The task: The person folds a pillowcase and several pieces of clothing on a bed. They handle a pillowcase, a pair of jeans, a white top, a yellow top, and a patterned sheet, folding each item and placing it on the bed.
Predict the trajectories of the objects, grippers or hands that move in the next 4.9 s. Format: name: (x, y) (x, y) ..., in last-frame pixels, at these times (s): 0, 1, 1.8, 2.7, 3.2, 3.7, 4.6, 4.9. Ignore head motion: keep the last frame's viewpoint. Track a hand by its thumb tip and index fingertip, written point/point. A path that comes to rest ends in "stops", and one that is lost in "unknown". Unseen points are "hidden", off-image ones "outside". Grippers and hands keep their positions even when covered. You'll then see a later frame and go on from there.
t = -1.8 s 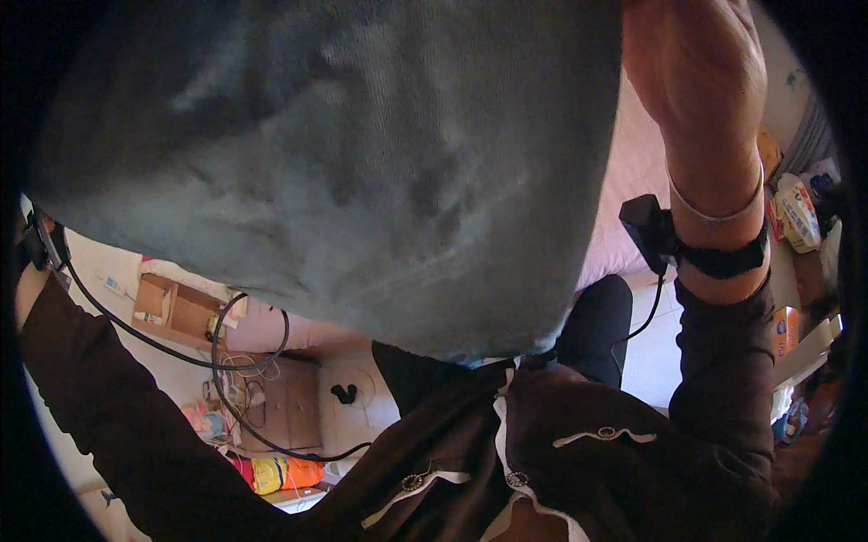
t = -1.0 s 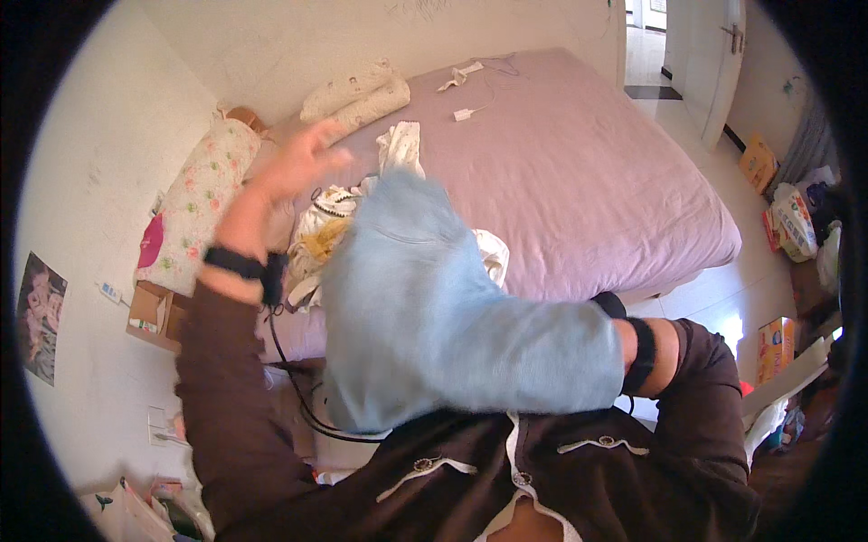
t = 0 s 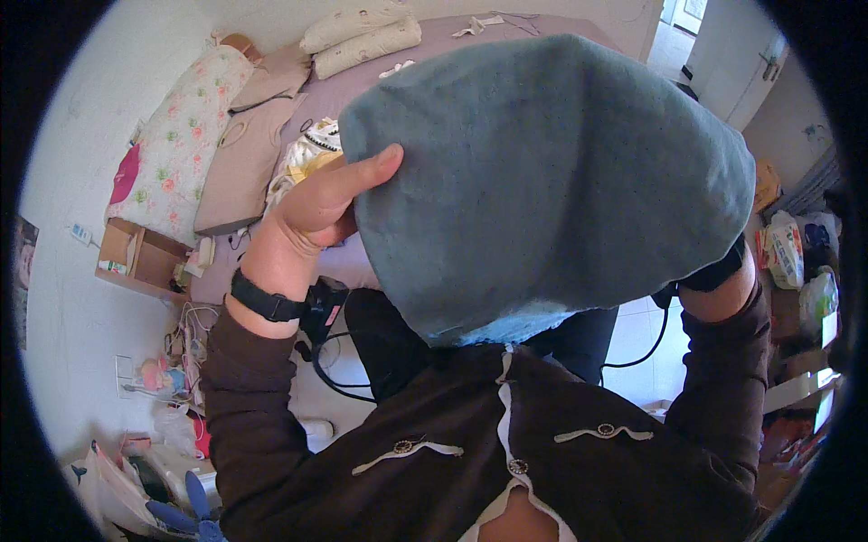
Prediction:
blue denim garment: (536, 183) (519, 156) (557, 160) (559, 269) (554, 266) (554, 269) (617, 180) (615, 198)
white top: (453, 253) (453, 253) (453, 253) (453, 253) (453, 253) (453, 253) (458, 271) (456, 270)
left hand: (379, 149)/(423, 145) outside outside (482, 299)/(480, 292) (546, 281)/(548, 245) (528, 287)/(534, 256) (447, 296)/(424, 258) (440, 292)/(420, 264)
right hand: (474, 224)/(435, 192) (731, 86)/(679, 62) (747, 112)/(727, 94) (612, 322)/(616, 323) (570, 254)/(587, 232) (597, 273)/(607, 275) (649, 229)/(652, 218) (639, 253)/(651, 252)

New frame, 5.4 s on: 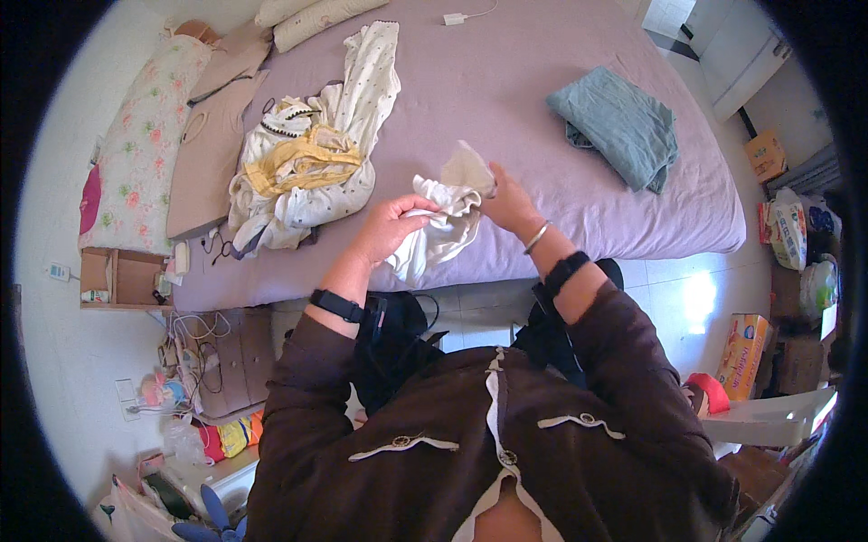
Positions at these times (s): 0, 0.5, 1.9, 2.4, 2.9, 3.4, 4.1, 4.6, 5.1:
white top: (442, 217) (450, 157) (424, 124) (465, 204) (451, 194) (466, 173) (482, 168) (533, 144) (631, 116)
left hand: (427, 223)/(436, 212) (357, 201)/(358, 185) (269, 110)/(268, 92) (391, 277)/(395, 254) (350, 231)/(358, 216) (396, 207)/(396, 213) (484, 200)/(481, 173) (352, 228)/(351, 222) (289, 177)/(287, 175)
right hand: (471, 195)/(491, 167) (552, 149)/(546, 144) (618, 70)/(607, 58) (562, 247)/(558, 243) (566, 172)/(559, 172) (552, 186)/(556, 200) (512, 163)/(497, 168) (552, 135)/(547, 124) (635, 161)/(630, 166)

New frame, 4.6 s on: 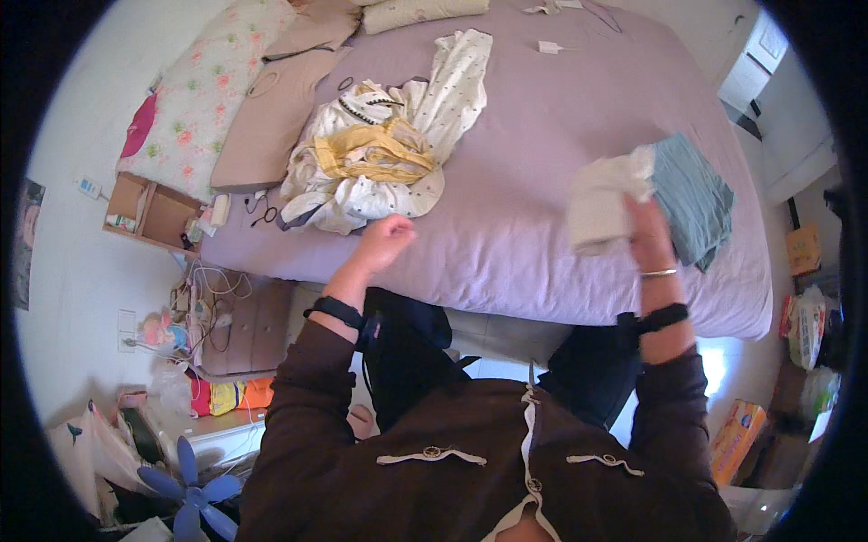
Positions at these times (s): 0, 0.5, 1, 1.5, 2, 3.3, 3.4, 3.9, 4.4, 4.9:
white top: (606, 201) (701, 198) stops
yellow top: (374, 152) (371, 152) (519, 238) (538, 278) (504, 309) (546, 361) (549, 367) (490, 344) (514, 281) (523, 247)
left hand: (411, 236)/(410, 229) (356, 165)/(353, 162) (511, 353)/(541, 329) (484, 222)/(488, 230) (486, 261)/(489, 243) (516, 239)/(538, 240) (507, 246)/(536, 244) (348, 221)/(392, 208) (277, 172)/(312, 163) (149, 127)/(200, 110)
right hand: (627, 199)/(624, 185) (691, 240)/(686, 243) (559, 217)/(524, 221) (544, 288)/(539, 272) (535, 273)/(545, 264) (581, 250)/(580, 243) (572, 259)/(569, 262) (553, 280)/(538, 282) (729, 215)/(718, 194) unknown

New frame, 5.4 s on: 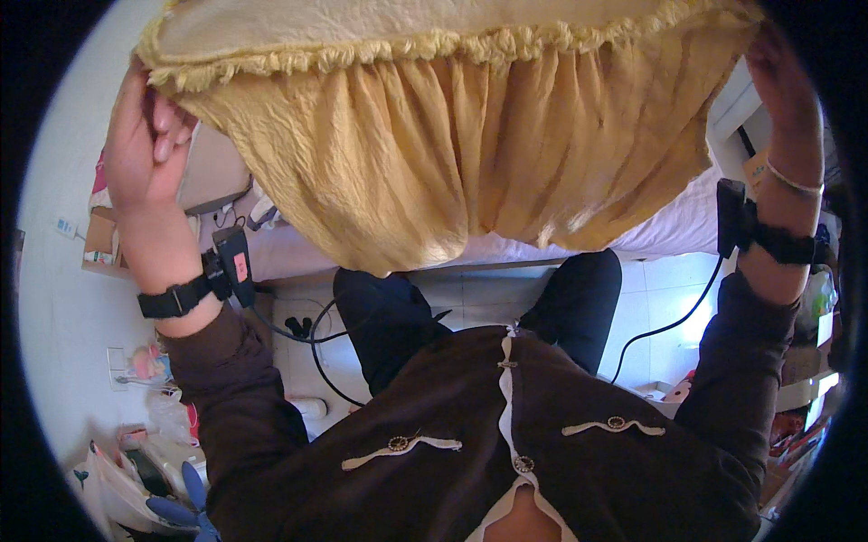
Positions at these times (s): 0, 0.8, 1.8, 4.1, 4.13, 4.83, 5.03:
yellow top: (448, 135) (500, 202) (460, 215) (626, 126) stops
white dotted trousers: (408, 78) (408, 78) (408, 78) (429, 114) (431, 115) (451, 158) (452, 157)
left hand: (132, 73)/(161, 62) (407, 197)/(414, 204) (426, 200)/(435, 200) (498, 235)/(499, 222) (501, 239)/(501, 227) (468, 213)/(472, 216) (461, 201)/(473, 201)

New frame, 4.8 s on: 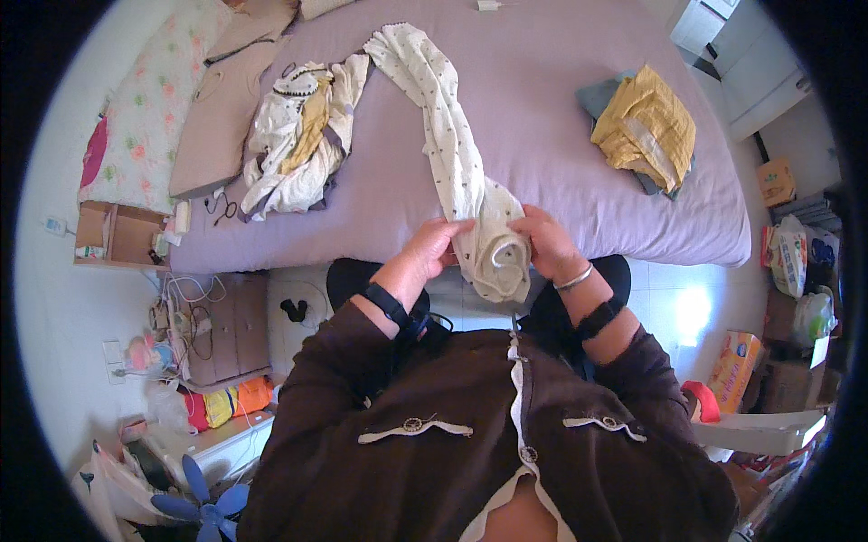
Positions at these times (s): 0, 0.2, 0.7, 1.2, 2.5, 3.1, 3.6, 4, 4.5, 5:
white dotted trousers: (454, 156) (455, 156) (549, 136) (533, 126) (537, 190) (514, 184) (513, 203) (498, 203) (513, 207) (489, 202)
left hand: (471, 213)/(474, 215) (463, 202)/(477, 201) (434, 216)/(435, 215) (348, 186)/(330, 155) (394, 130)/(403, 131) (314, 202)/(326, 194) (334, 219)/(341, 219) (316, 237)/(314, 233) (370, 162)/(367, 172) (299, 221)/(304, 207)
right hand: (506, 223)/(494, 216) (505, 232)/(490, 229) (683, 204)/(689, 192) (547, 190)/(554, 162) (666, 219)/(678, 221) (666, 210)/(665, 214) (690, 221)/(703, 221) (617, 209)/(622, 201) (610, 215)/(615, 210) (612, 207)/(620, 200)

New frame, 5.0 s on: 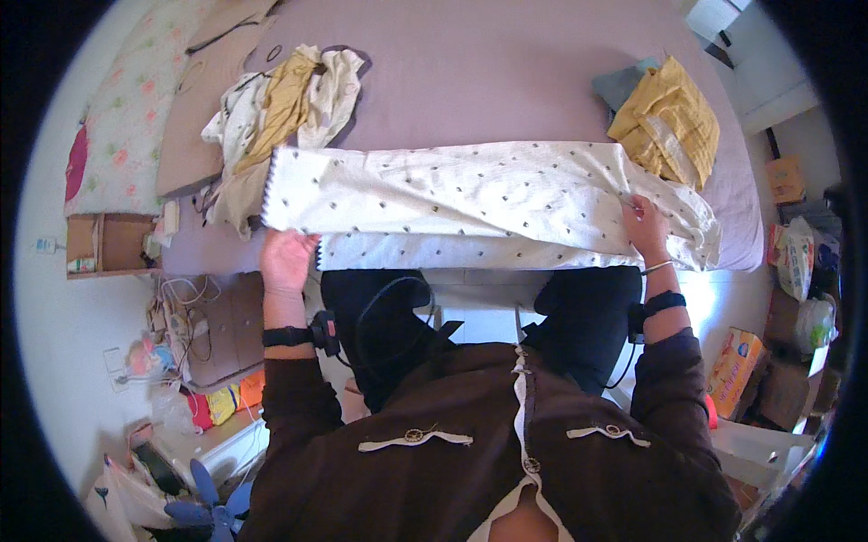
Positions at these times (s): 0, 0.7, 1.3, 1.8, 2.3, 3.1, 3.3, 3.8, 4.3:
white dotted trousers: (495, 203) (503, 212) (476, 210) (476, 212) (479, 210) (477, 211) (480, 210) (479, 212) (501, 209)
left hand: (286, 229)/(290, 213) (327, 227)/(316, 225) (301, 229)/(301, 229) (315, 218)/(316, 222) (347, 215)/(339, 209) (319, 206)/(313, 198) (332, 208)/(327, 194) (320, 196)/(313, 189) (330, 212)/(320, 217)
right hand: (625, 207)/(634, 199) (604, 189)/(611, 164) (597, 146)/(603, 139) (598, 139)/(602, 137) (601, 148)/(603, 146) (597, 146)/(600, 145) (599, 145)/(603, 144) (607, 135)/(610, 135) (581, 187)/(583, 177)

